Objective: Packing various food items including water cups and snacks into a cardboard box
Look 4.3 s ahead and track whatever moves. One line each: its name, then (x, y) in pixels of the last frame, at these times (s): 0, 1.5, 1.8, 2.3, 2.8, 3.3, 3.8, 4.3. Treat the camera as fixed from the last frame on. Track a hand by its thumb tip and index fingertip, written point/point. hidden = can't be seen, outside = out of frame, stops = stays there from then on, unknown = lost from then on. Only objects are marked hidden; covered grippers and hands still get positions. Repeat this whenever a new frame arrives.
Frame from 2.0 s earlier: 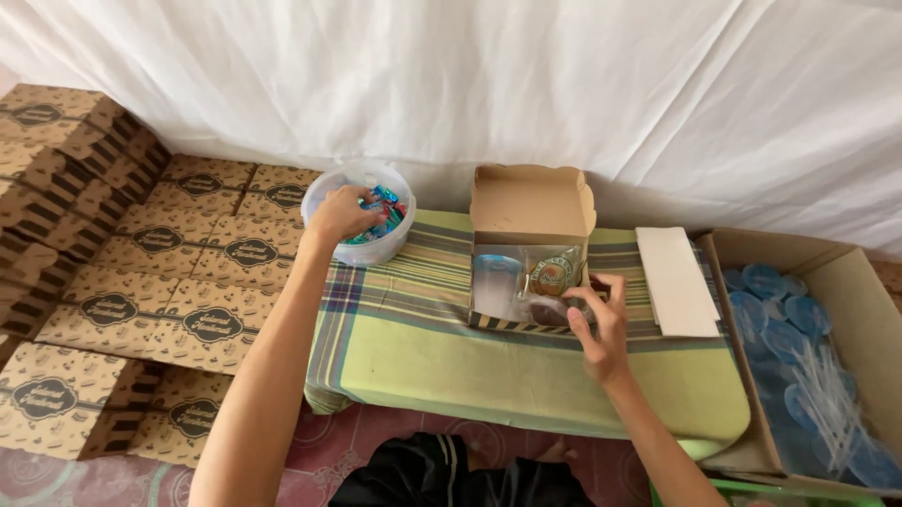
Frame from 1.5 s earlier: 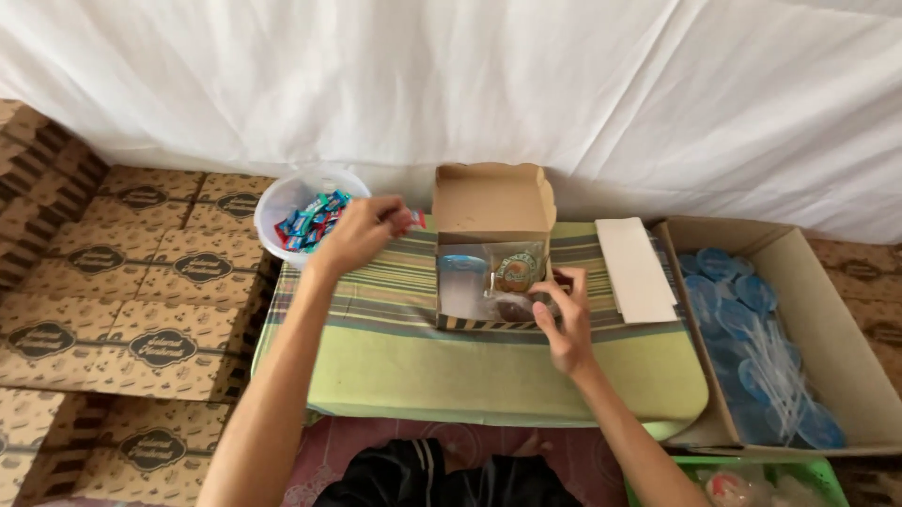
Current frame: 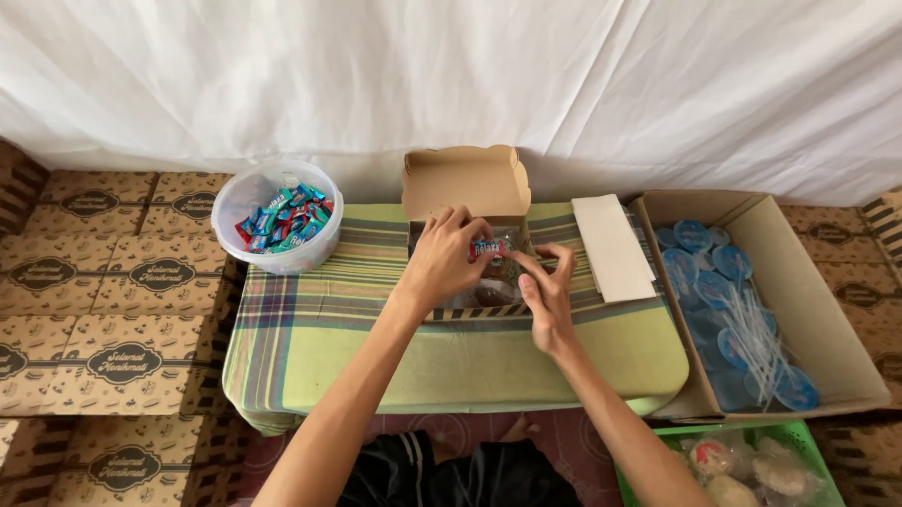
red wrapped candy: (489, 248) (486, 266) (486, 266) (486, 266) hidden hidden hidden hidden
printed brown cardboard snack box: (469, 262) (467, 261) (468, 265) (478, 273) (476, 275) (477, 279) (470, 280) (469, 283)
left hand: (495, 257)/(485, 243) (404, 220)/(399, 199) (396, 214)/(396, 200) (398, 245)/(404, 236) (397, 264)/(407, 249) (450, 324)/(421, 268) (444, 325)/(415, 280) (437, 276)/(430, 279)
right hand: (523, 276)/(504, 254) (523, 289)/(519, 279) (519, 296)/(519, 294) (541, 273)/(542, 258) (548, 268)/(534, 249) (557, 280)/(540, 250) (516, 320)/(527, 287) (506, 287)/(512, 279)

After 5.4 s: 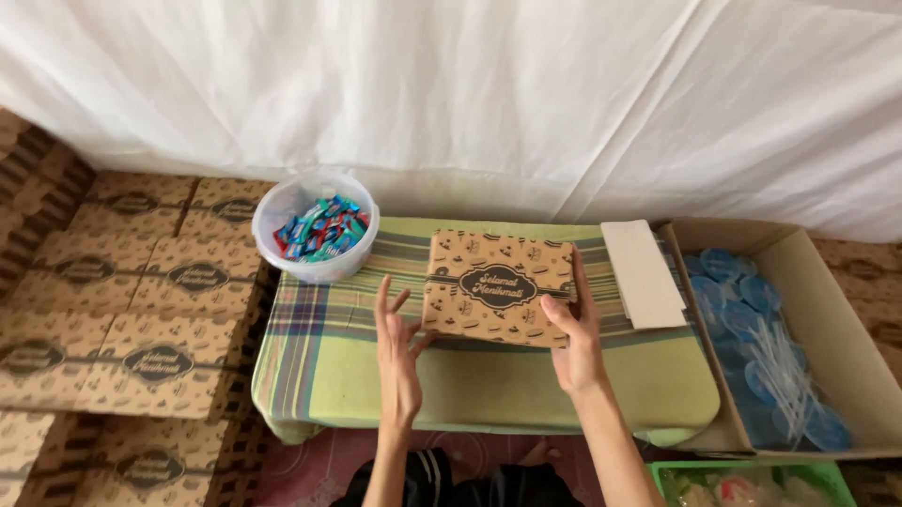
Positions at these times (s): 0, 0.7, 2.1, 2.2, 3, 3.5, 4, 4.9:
printed brown cardboard snack box: (500, 289) (239, 296) (112, 474) (116, 458) stops
left hand: (392, 318)/(386, 281) (202, 358)/(148, 354) outside outside (5, 499)/outside outside outside (463, 306)/(463, 293)
right hand: (544, 306)/(572, 248) (516, 329)/(480, 296) (501, 333)/(480, 308) (501, 332)/(481, 307) (504, 325)/(485, 313) (506, 325)/(487, 311) (506, 325)/(488, 312) (521, 356)/(501, 309)

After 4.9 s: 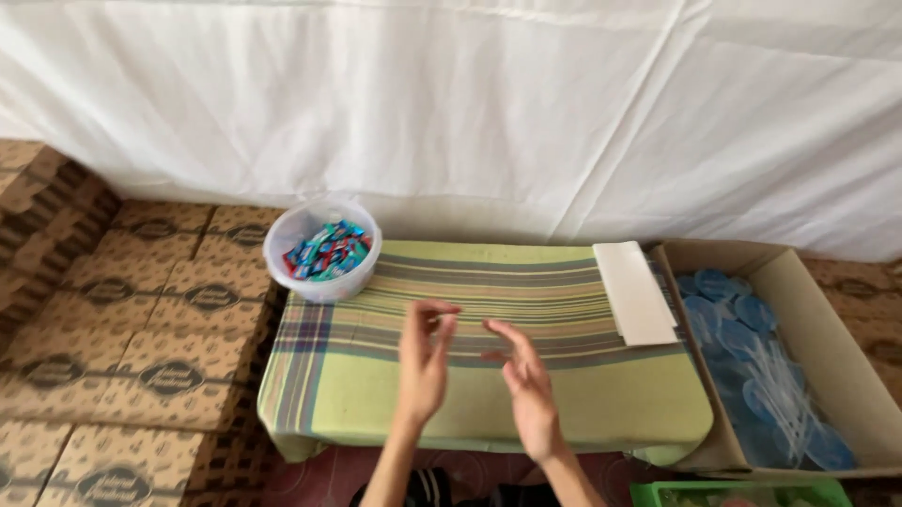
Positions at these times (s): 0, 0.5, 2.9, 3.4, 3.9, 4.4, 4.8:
printed brown cardboard snack box: hidden hidden outside (794, 319) (565, 315) (504, 324) (501, 338)
left hand: (451, 320)/(451, 308) (567, 337)/(565, 292) (671, 401)/(649, 384) (666, 371)/(674, 333) (529, 360)/(518, 320) (498, 419)/(473, 311) (466, 388)/(464, 324)
right hand: (506, 366)/(488, 322) (577, 342)/(557, 296) outside (748, 380)/(789, 340) (536, 383)/(528, 359) (590, 373)/(585, 334) (523, 389)/(571, 322)

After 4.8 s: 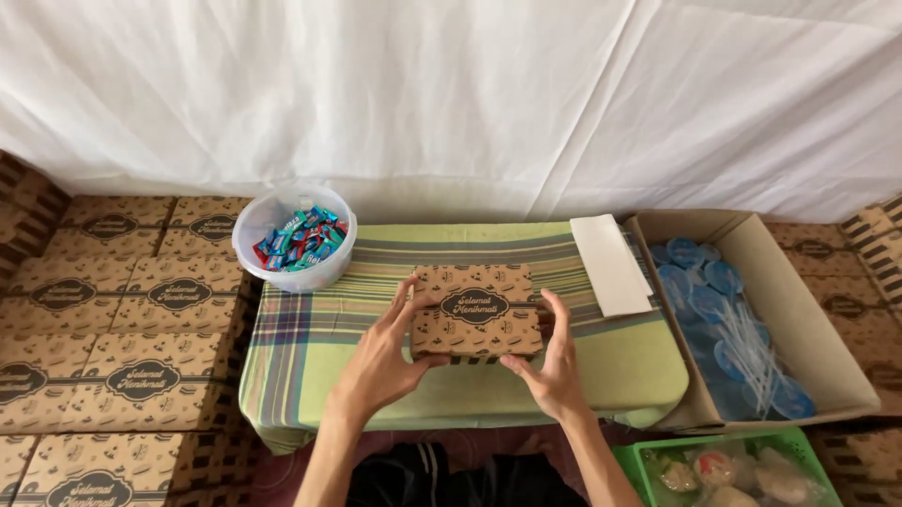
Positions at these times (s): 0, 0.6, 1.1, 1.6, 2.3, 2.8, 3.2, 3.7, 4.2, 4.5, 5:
white paper napkin: hidden hidden hidden hidden (607, 254) (608, 256) (610, 264) (581, 289) (491, 293) (515, 287) (510, 288)
left hand: (443, 362)/(437, 300) (421, 323)/(424, 273) (430, 255)/(402, 225) (417, 289)/(388, 264) (419, 301)/(409, 278) (417, 301)/(404, 278) (418, 304)/(410, 283) (481, 327)/(480, 316) (489, 303)/(474, 312) (501, 320)/(505, 311) (455, 287)/(451, 279)
right hand: (498, 359)/(543, 291) (494, 365)/(543, 282) (497, 367)/(521, 298) (525, 349)/(528, 291) (607, 298)/(610, 287) (608, 294)/(609, 289) (647, 283)/(647, 270) (640, 304)/(649, 276) (543, 315)/(557, 300) (491, 343)/(511, 288) (535, 297)/(539, 266)

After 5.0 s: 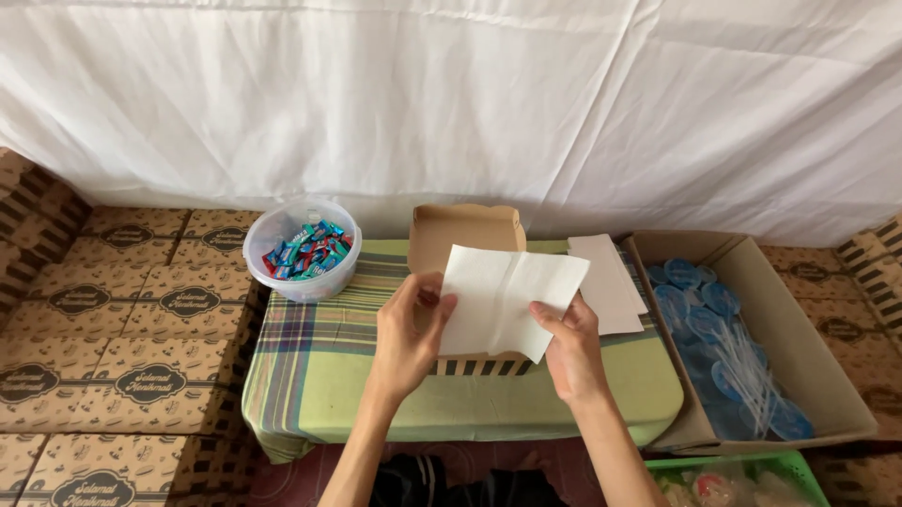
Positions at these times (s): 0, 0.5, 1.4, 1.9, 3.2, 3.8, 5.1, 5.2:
printed brown cardboard snack box: (465, 282) (465, 282) (465, 282) (465, 282) (466, 306) stops
white paper napkin: (507, 301) (480, 286) (467, 302) (458, 309) (468, 311) stops
left hand: (454, 297)/(451, 290) (422, 292)/(426, 285) (492, 342)/(476, 341) (491, 354)/(483, 341) (413, 299)/(417, 280) stops
right hand: (532, 312)/(537, 282) (519, 274)/(517, 265) (483, 277)/(457, 252) (471, 286)/(460, 269) (431, 336)/(433, 309) (432, 331)/(434, 308) (425, 324)/(428, 307) (427, 323)/(426, 304)

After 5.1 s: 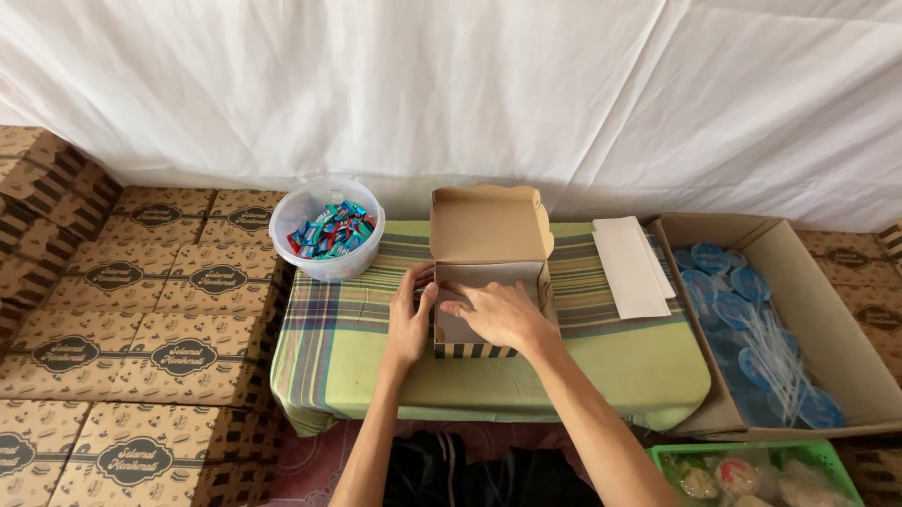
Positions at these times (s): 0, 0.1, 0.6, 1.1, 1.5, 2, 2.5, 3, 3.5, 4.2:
printed brown cardboard snack box: (492, 287) (492, 287) (490, 291) (481, 299) (474, 294) (477, 294) (477, 294) (481, 298) (488, 297) (490, 300)
clear water cup with blue lid: hidden hidden hidden hidden hidden hidden (762, 345) (723, 338) (654, 335) (641, 330)
right hand: (446, 305)/(449, 288) (448, 303)/(446, 285) (554, 292)/(540, 282) (722, 350)/(700, 338) (686, 355)/(687, 367) (686, 351)/(696, 376) (782, 351)/(788, 334) (747, 348)/(737, 300) (659, 327)/(671, 300) (664, 311)/(649, 301)

